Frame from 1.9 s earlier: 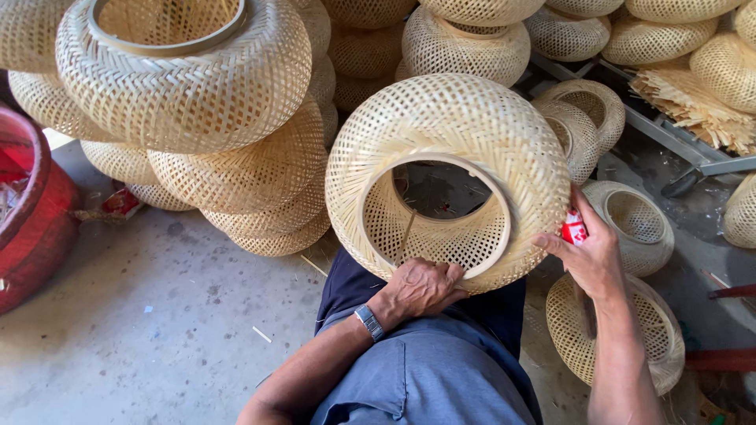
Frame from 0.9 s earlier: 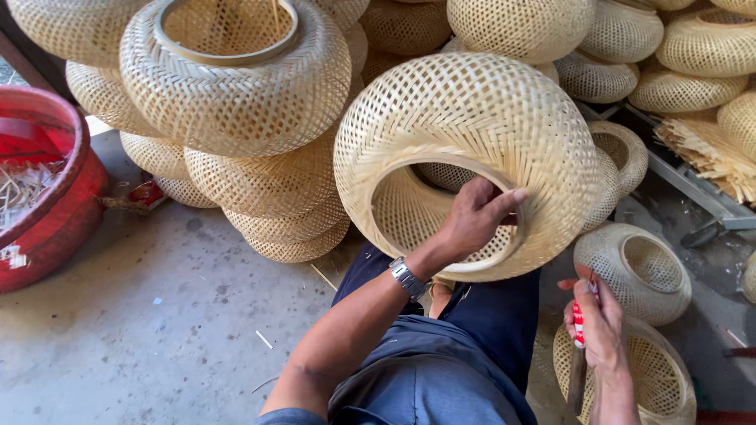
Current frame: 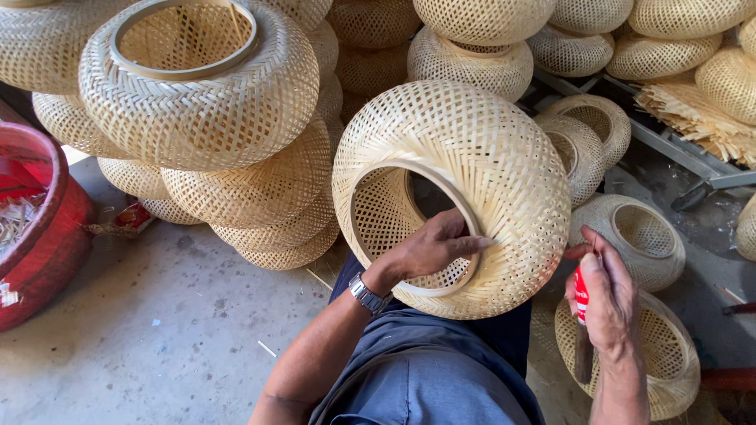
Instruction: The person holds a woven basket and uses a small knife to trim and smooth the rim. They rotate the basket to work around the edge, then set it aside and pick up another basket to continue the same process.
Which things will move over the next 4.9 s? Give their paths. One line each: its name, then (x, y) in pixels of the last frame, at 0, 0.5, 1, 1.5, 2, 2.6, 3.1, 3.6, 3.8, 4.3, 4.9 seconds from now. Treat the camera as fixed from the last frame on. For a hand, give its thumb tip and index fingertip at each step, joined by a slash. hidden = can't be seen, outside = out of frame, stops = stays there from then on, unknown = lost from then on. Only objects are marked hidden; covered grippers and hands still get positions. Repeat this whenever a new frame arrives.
round woven bamboo basket: (451, 199) (464, 209) (439, 206) (443, 205) (443, 208) (440, 208) (434, 210) (434, 211) (439, 211) (451, 207) (441, 141)
knife with red-white wrap and wooden handle: (582, 297) (590, 274) (539, 232) (527, 226) (520, 230) (548, 239) (560, 227) (556, 227) (563, 230) (589, 230) (530, 291)
left hand: (488, 243)/(484, 244) (474, 217)/(488, 220) (488, 229)/(501, 230) (499, 235)/(510, 234) (500, 238)/(512, 230) (483, 231)/(496, 237) (482, 227)/(490, 232) (477, 229)/(484, 231) (469, 227)/(474, 222) (444, 156)/(450, 157) (497, 181)/(499, 178)
right hand: (592, 258)/(585, 233) (567, 274)/(581, 239) (535, 248)/(541, 205) (527, 245)/(535, 219) (525, 251)/(526, 220) (541, 256)/(538, 213) (529, 231)/(551, 182) (528, 233)/(548, 183) (532, 232)/(553, 184) (561, 238)/(582, 194) (539, 262)/(520, 261)

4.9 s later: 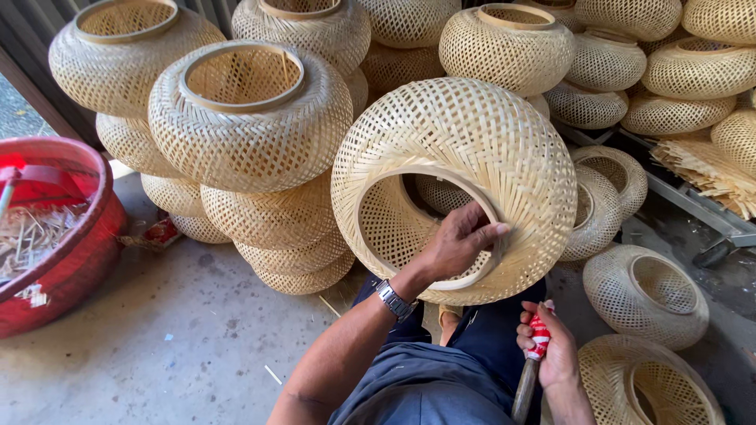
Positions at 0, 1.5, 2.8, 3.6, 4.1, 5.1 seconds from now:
round woven bamboo basket: (454, 190) (429, 231) (421, 231) (421, 232) (425, 235) (429, 241)
knife with red-white wrap and wooden handle: (537, 339) (542, 266) (504, 265) (507, 263) (565, 220) (556, 263)
left hand: (504, 228)/(506, 225) (500, 289)/(502, 270) (498, 280)/(496, 262) (496, 282)/(494, 267) (493, 290)/(489, 273) (468, 258)/(458, 239)
right hand: (546, 309)/(527, 308) (529, 270)/(536, 232) (495, 278)/(501, 223) (485, 274)/(475, 234) (559, 230)/(568, 191) (517, 265)/(543, 218)

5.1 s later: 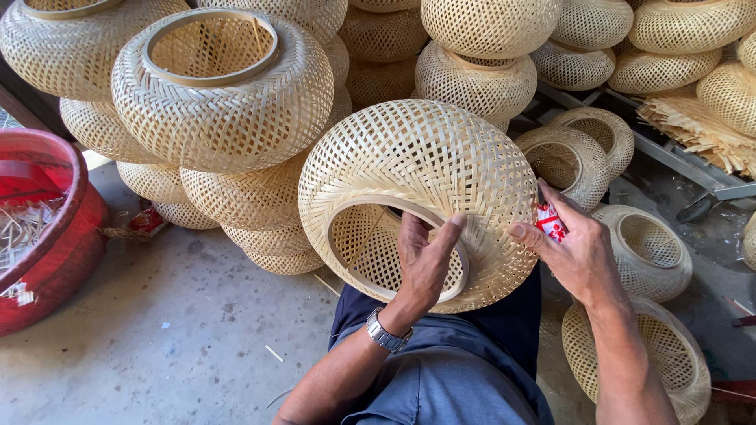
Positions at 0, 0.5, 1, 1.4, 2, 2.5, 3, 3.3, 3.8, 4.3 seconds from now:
round woven bamboo basket: (418, 205) (403, 197) (407, 203) (418, 206) (420, 206) stops
knife with red-white wrap and wooden handle: (550, 222) (529, 265) (563, 290) (517, 228) (497, 216) (501, 218) (503, 220) (506, 220) (501, 220) (512, 226)
left hand: (460, 221)/(449, 202) (449, 214)/(437, 197) (448, 204)/(433, 178) (466, 218)/(459, 199) (478, 225)/(471, 205) (483, 227)/(478, 209) (485, 227)/(480, 211) (483, 228)/(479, 209) (485, 229)/(481, 212) (488, 231)/(484, 214)
right hand: (510, 226)/(537, 175) (496, 262)/(515, 225) (561, 258)/(555, 240) (513, 249)/(515, 207) (501, 236)/(510, 201) (521, 236)/(517, 202) (508, 241)/(518, 205) (508, 242)/(520, 206) (505, 239)/(513, 205) (501, 241)/(517, 223)

